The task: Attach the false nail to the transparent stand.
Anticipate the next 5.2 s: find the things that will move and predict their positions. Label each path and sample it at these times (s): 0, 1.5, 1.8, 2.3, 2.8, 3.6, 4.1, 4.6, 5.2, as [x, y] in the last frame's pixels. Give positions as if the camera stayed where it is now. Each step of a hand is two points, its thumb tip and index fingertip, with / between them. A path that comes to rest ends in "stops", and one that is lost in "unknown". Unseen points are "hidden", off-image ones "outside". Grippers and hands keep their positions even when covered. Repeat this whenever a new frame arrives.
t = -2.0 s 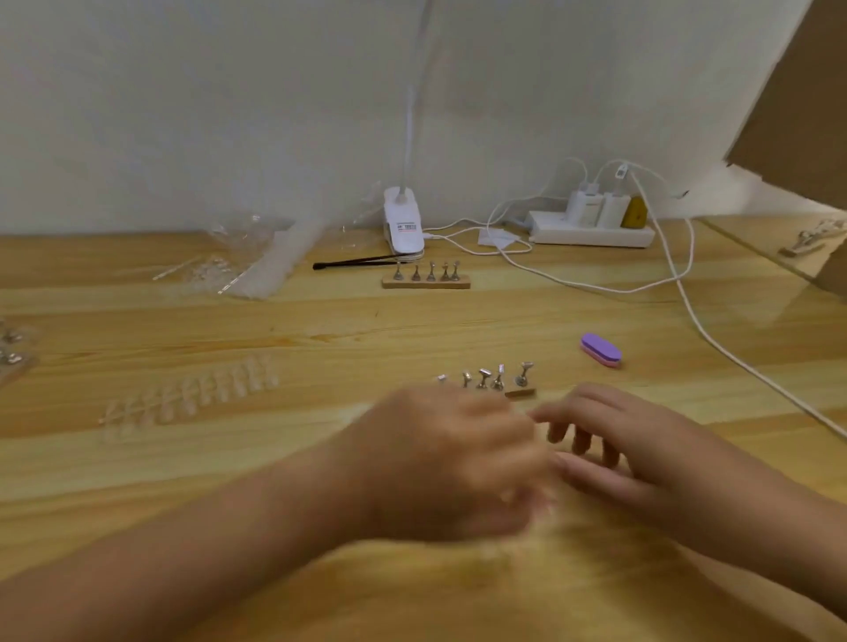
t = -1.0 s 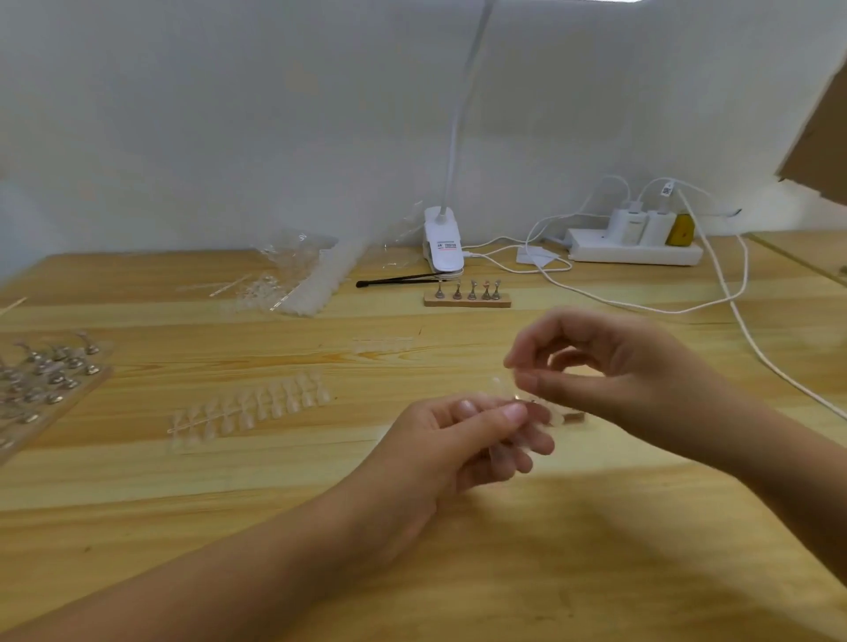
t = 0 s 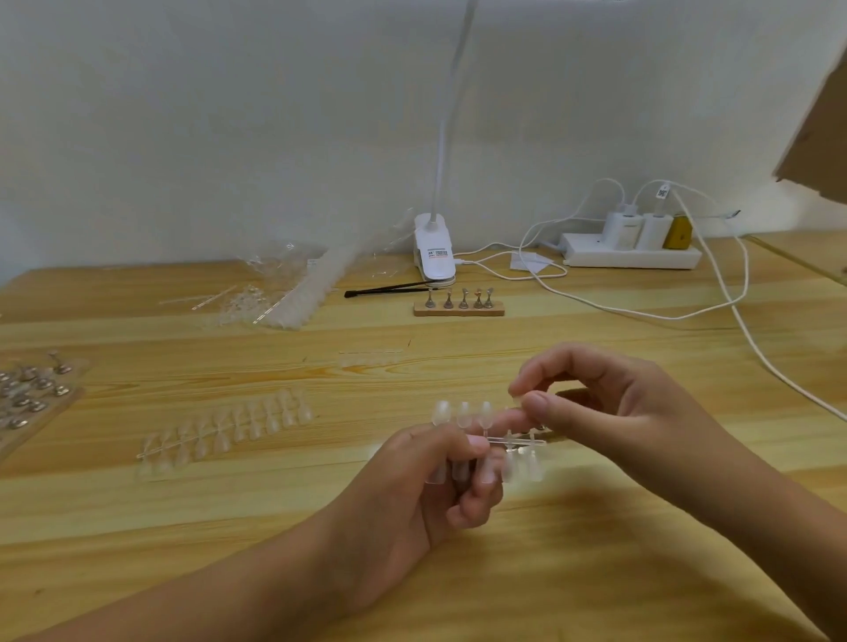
clear strip of false nail tips: [487, 443] [530, 473] [508, 452] [516, 448] [533, 526] [536, 516] [548, 534] [511, 464] [495, 439]
translucent false nail: [442, 413] [488, 436] [477, 424] hidden hidden hidden hidden [466, 417] [453, 406]
left hand: [493, 449]/[551, 424] [530, 461]/[556, 491] [514, 445]/[534, 480] [524, 446]/[541, 477] [520, 492]/[579, 528] [530, 492]/[581, 524] [542, 505]/[579, 543] [489, 471]/[513, 469] [488, 426]/[530, 450]
right hand: [530, 410]/[512, 393] [543, 365]/[524, 369] [522, 428]/[517, 414] [519, 425]/[526, 425] [554, 403]/[544, 408] [554, 432]/[541, 416] [540, 396]/[529, 383] [535, 425]/[512, 414] [557, 432]/[519, 418]

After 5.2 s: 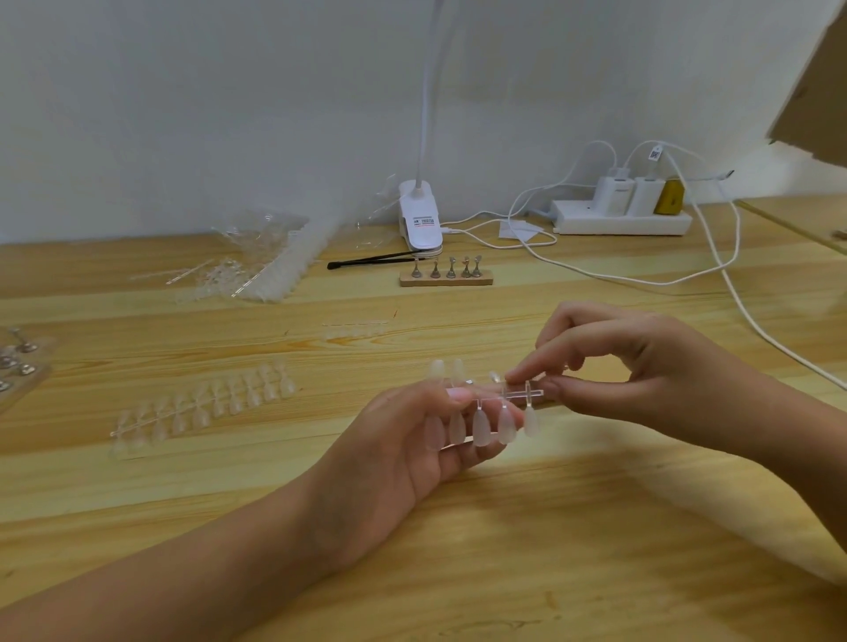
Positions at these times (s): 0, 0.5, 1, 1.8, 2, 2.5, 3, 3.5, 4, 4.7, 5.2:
clear strip of false nail tips: [482, 402] [511, 452] [528, 487] [526, 444] [520, 444] [534, 449] [532, 474] [516, 448] [532, 467] [477, 385] [482, 394]
translucent false nail: [438, 371] [469, 399] [473, 402] [479, 406] [478, 405] [477, 413] [475, 422] [462, 400] [483, 416] [427, 361] [435, 365]
left hand: [474, 390]/[518, 413] [503, 432]/[537, 464] [526, 456]/[571, 495] [523, 431]/[557, 464] [519, 428]/[560, 448] [532, 452]/[566, 446] [517, 454]/[562, 477] [511, 430]/[549, 460] [522, 450]/[551, 486] [473, 368]/[527, 380] [477, 375]/[532, 393]
right hand: [546, 395]/[507, 383] [536, 437]/[504, 419] [534, 387]/[500, 371] [536, 353]/[507, 321] [508, 400]/[498, 392] [507, 416]/[513, 418] [523, 387]/[513, 386] [523, 379]/[523, 365] [533, 381]/[539, 362] [521, 399]/[518, 380] [537, 366]/[532, 361]

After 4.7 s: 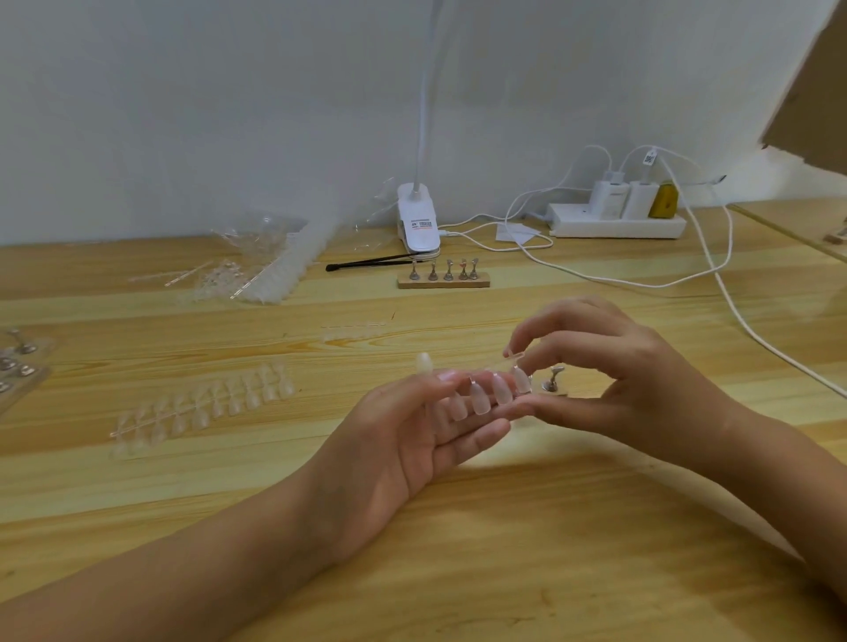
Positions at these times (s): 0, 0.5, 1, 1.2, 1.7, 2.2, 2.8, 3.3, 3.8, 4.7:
clear strip of false nail tips: [474, 387] [478, 396] [478, 397] [486, 404] [513, 448] [515, 452] [521, 466] [498, 443] [425, 358] [425, 358]
translucent false nail: [425, 363] [432, 366] [433, 366] [442, 371] [467, 400] [468, 403] [490, 428] [512, 454] [529, 347] [485, 400]
left hand: [469, 369]/[522, 381] [474, 377]/[527, 394] [475, 376]/[528, 398] [480, 380]/[535, 402] [503, 418]/[554, 448] [507, 425]/[555, 461] [517, 443]/[542, 480] [544, 495]/[563, 465] [412, 326]/[408, 283] [505, 388]/[486, 430]
right hand: [517, 401]/[514, 381] [533, 368]/[527, 363] [530, 389]/[522, 373] [539, 368]/[540, 353] [535, 386]/[540, 373] [531, 387]/[530, 377] [484, 442]/[485, 434] [501, 429]/[502, 441] [541, 342]/[523, 346] [495, 408]/[477, 382]

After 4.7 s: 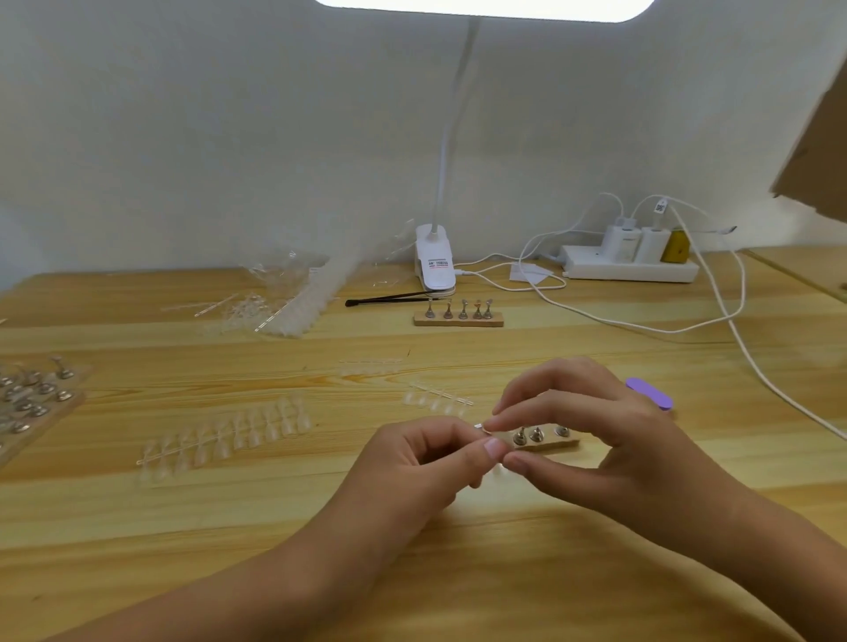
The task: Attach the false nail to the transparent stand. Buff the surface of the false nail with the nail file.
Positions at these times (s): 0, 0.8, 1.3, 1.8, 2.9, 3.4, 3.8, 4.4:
wooden base with metal nail stands: [516, 442] [516, 442] [516, 442] [516, 442] [517, 452] [530, 474] [529, 478] [551, 525]
purple and pink nail buffer: [648, 393] [648, 393] [648, 393] [648, 393] hidden [652, 396] [592, 380] [612, 396]
small metal stand with a false nail: [478, 432] hidden hidden hidden [479, 445] [499, 481] [494, 471] [493, 437]
translucent false nail: [498, 447] [577, 383] [562, 419] [567, 415] [568, 420] [570, 423] [569, 423] [626, 521]
left hand: [518, 437]/[498, 477] [495, 449]/[522, 439] [484, 439]/[511, 437] [484, 440]/[512, 438] [493, 469]/[480, 460] [509, 501]/[501, 492] [504, 488]/[506, 464] [496, 459]/[500, 443]
right hand: [507, 455]/[490, 428] [580, 395]/[568, 378] [563, 424]/[552, 416] [580, 407]/[561, 378] [562, 403]/[564, 421] [632, 375]/[635, 359] [580, 370]/[563, 366] [605, 390]/[579, 392]

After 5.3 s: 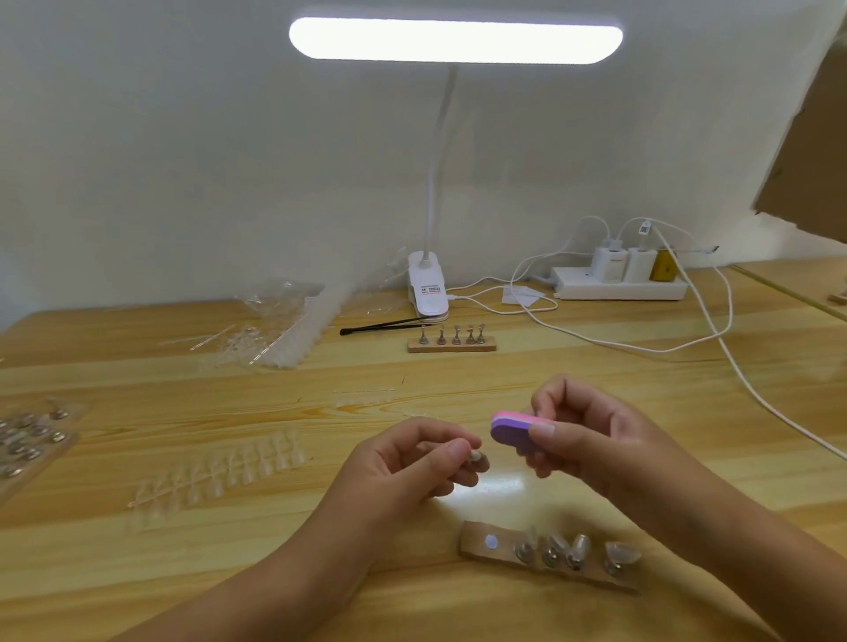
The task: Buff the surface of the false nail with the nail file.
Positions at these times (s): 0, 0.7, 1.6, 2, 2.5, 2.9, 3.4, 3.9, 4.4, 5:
purple and pink nail buffer: [521, 430] [510, 438] [517, 421] [497, 443] [505, 467] [512, 457] [504, 479] [509, 481] [508, 491] [504, 459]
left hand: [466, 442]/[483, 440] [472, 460]/[481, 448] [483, 471]/[479, 454] [488, 470]/[482, 464] [483, 479]/[485, 467] [488, 485]/[484, 481] [487, 482]/[482, 476] [489, 488]/[485, 484] [487, 482]/[484, 481] [489, 477]/[478, 478]
right hand: [537, 444]/[541, 438] [523, 449]/[510, 419] [536, 432]/[529, 419] [507, 446]/[474, 419] [510, 461]/[490, 438] [515, 452]/[506, 436] [495, 477]/[501, 456] [505, 477]/[501, 454] [502, 483]/[499, 462] [512, 455]/[499, 440]

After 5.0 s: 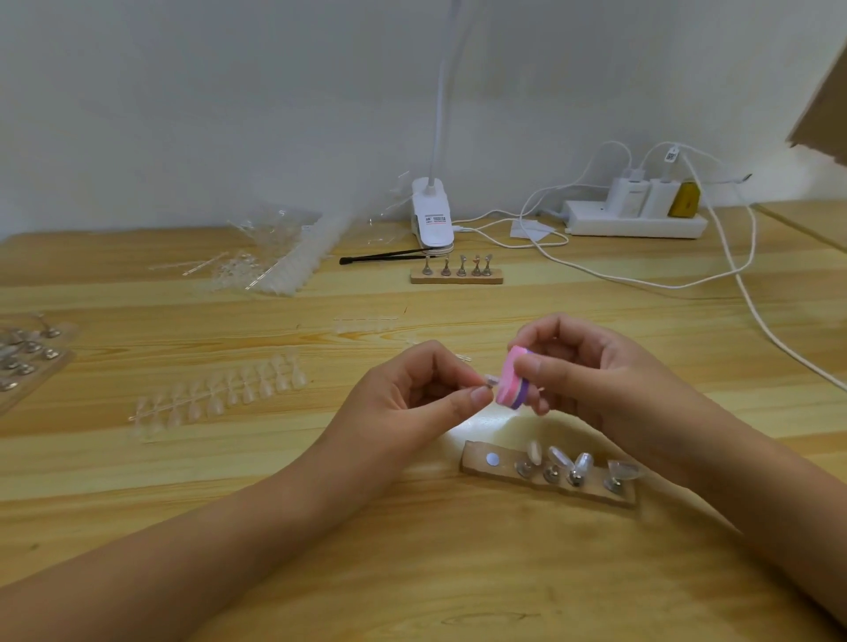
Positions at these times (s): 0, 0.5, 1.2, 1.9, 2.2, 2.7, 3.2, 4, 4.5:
purple and pink nail buffer: [513, 377] [509, 371] [505, 389] [606, 360] [582, 371] [577, 382] [574, 387] [585, 383] [576, 394]
left hand: [496, 395]/[485, 395] [489, 387]/[484, 387] [486, 381]/[484, 384] [487, 387]/[496, 380] [495, 388]/[496, 388] [493, 393]/[501, 390] [496, 397]/[501, 395] [495, 390]/[500, 358] [497, 394]/[503, 386]
right hand: [523, 372]/[509, 359] [504, 370]/[507, 359] [503, 375]/[495, 371] [572, 322]/[581, 351] [498, 396]/[507, 360] [493, 387]/[499, 373] [499, 401]/[500, 390] [504, 394]/[510, 378] [499, 401]/[496, 387]

